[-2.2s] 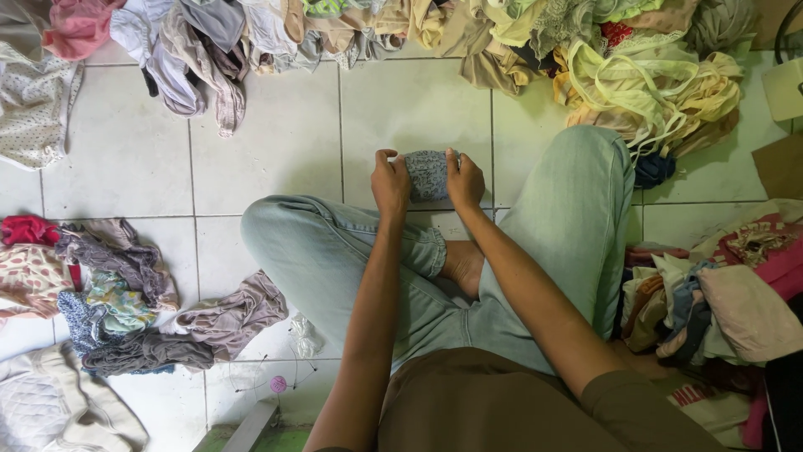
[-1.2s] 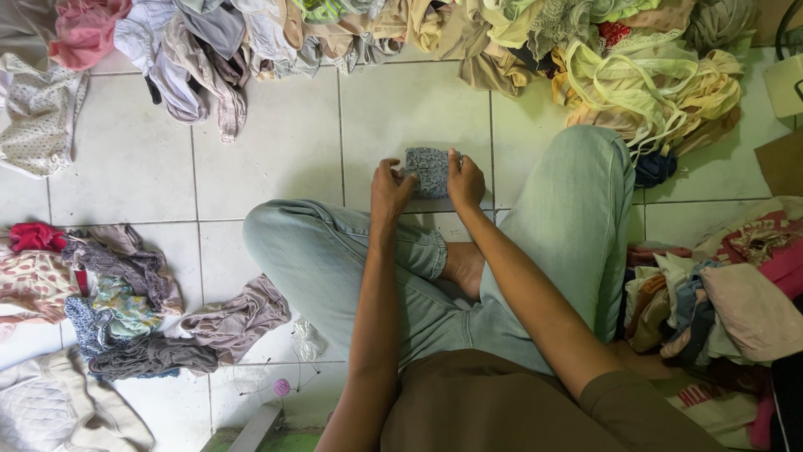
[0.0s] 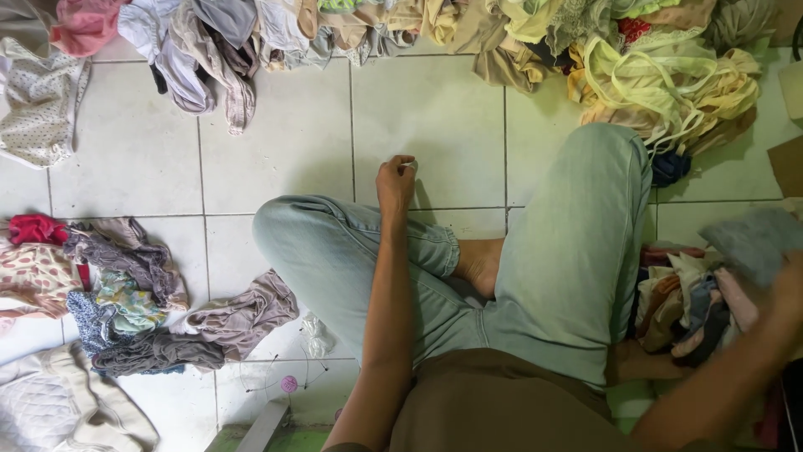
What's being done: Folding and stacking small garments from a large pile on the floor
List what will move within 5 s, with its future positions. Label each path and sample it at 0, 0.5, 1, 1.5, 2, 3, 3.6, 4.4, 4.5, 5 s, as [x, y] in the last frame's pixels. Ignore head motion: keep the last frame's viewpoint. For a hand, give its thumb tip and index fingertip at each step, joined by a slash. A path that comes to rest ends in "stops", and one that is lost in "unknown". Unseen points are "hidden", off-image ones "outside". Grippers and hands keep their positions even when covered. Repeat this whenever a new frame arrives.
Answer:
blue-gray lace underwear: [633, 216] [761, 301] [727, 305] [722, 309] [722, 315] [737, 339] stops
green striped underwear: [336, 5] [336, 5] [336, 5] [336, 5] [336, 5] outside [438, 172] [429, 171] [433, 174] [471, 167]
left hand: [406, 170]/[413, 161] [406, 170]/[414, 163] [408, 171]/[415, 165] [408, 171]/[415, 165] [408, 169]/[415, 164] [341, 6]/outside [415, 170]/[413, 192] [399, 180]/[400, 159] [416, 175]/[427, 145] [416, 169]/[401, 166]

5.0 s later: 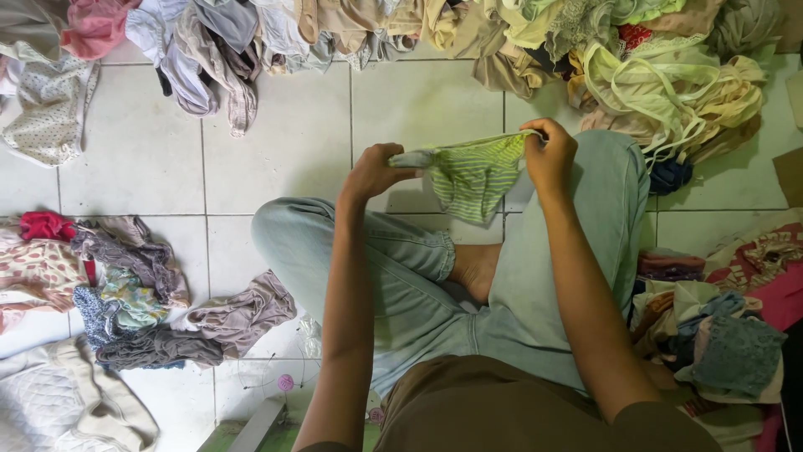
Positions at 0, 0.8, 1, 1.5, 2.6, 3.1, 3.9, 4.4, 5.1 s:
green striped underwear: [472, 172] [433, 141] [434, 143] [433, 155] [445, 166] [444, 173] [434, 149] [433, 151] [452, 148]
left hand: [417, 173]/[402, 169] [351, 127]/[351, 121] [350, 141]/[359, 143] [359, 166]/[365, 167] [386, 159]/[384, 140] [389, 158]/[389, 148] [361, 156]/[351, 146] [359, 154]/[354, 156] [434, 163]/[433, 135]
right hand: [531, 139]/[520, 132] [522, 111]/[516, 109] [511, 152]/[503, 151] [492, 202]/[494, 193] [496, 162]/[504, 139] [486, 170]/[490, 161] [506, 149]/[500, 133] [491, 136]/[487, 122] [485, 122]/[453, 140]

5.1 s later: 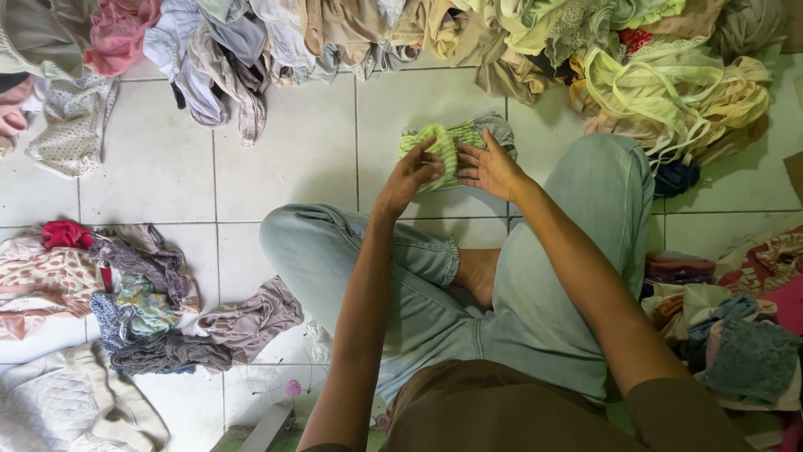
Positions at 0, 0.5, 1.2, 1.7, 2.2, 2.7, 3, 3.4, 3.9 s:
green striped underwear: [454, 153] [453, 156] [458, 158] [436, 166] [447, 161] [447, 156] [451, 170] [444, 176] [442, 175]
left hand: [435, 168]/[434, 141] [424, 168]/[432, 147] [451, 188]/[460, 159] [389, 162]/[396, 151] [450, 180]/[447, 177] [452, 180]/[450, 176] [423, 166]/[433, 151] [413, 169]/[412, 168] [418, 167]/[411, 166]
right hand: [486, 127]/[455, 145] [476, 146]/[474, 137] [480, 136]/[487, 134] [449, 166]/[438, 156] [473, 146]/[462, 136] [480, 140]/[473, 135] [476, 127]/[465, 147] [460, 160]/[474, 148] [466, 157]/[470, 153]

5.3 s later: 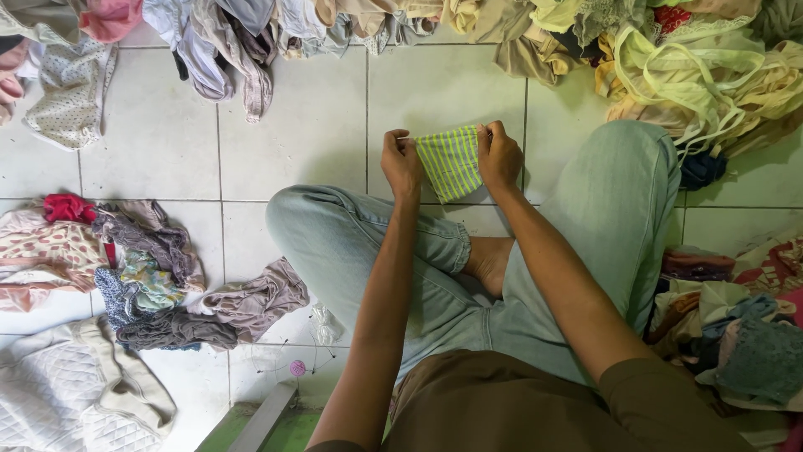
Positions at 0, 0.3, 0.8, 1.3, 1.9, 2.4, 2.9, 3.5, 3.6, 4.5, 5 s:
green striped underwear: [449, 162] [451, 162] [452, 168] [451, 172] [449, 174] [450, 174] [457, 173] stops
left hand: [409, 143]/[406, 136] [423, 151]/[416, 157] [419, 176]/[416, 172] [430, 179]/[424, 181] [417, 141]/[418, 137] [408, 147]/[407, 144] [426, 167]/[424, 150] [424, 167]/[424, 151] [424, 167]/[424, 151] [460, 176]/[454, 153] [451, 172]/[449, 151]
right hand: [479, 126]/[485, 137] [479, 126]/[485, 137] [482, 143]/[491, 154] [452, 201]/[466, 138] [445, 203]/[469, 140] [449, 181]/[474, 135] [480, 177]/[494, 173] [486, 179]/[503, 176] [484, 171]/[506, 174] [468, 174]/[480, 165] [479, 165]/[501, 164]

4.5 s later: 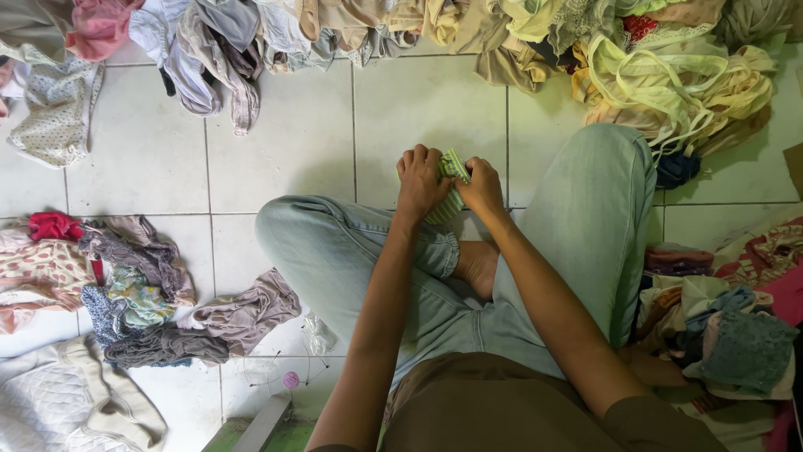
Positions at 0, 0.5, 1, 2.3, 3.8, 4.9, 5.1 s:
green striped underwear: [449, 183] [446, 184] [448, 175] [447, 166] stops
left hand: [446, 182]/[439, 160] [437, 178]/[434, 158] [441, 175]/[447, 160] [413, 153]/[407, 151] [416, 158]/[416, 168] [436, 176]/[430, 138] [425, 154]/[423, 132]
right hand: [454, 180]/[465, 171] [464, 171]/[485, 169] [450, 165]/[459, 156] [484, 149]/[477, 161] [474, 154]/[473, 165] stops

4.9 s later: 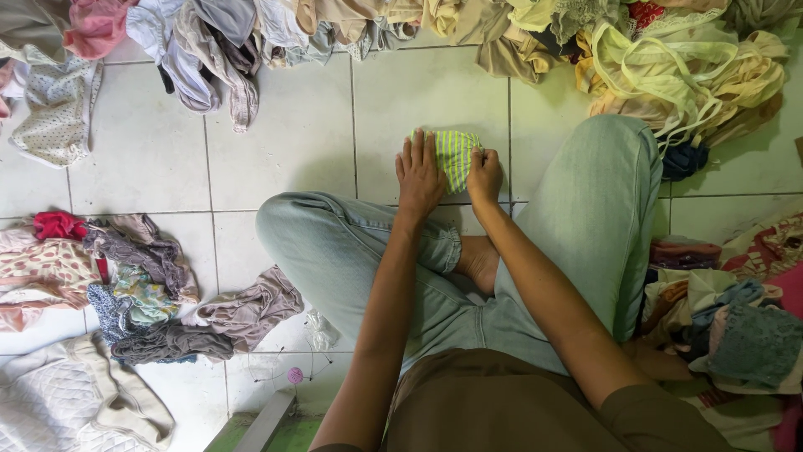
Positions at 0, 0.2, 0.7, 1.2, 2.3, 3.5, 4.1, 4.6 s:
left hand: [437, 170]/[431, 131] [426, 147]/[424, 126] [416, 128]/[416, 143] [416, 147]/[411, 145] [414, 162]/[415, 164] [422, 145]/[419, 152] [421, 150]/[419, 137] [415, 160]/[410, 137]

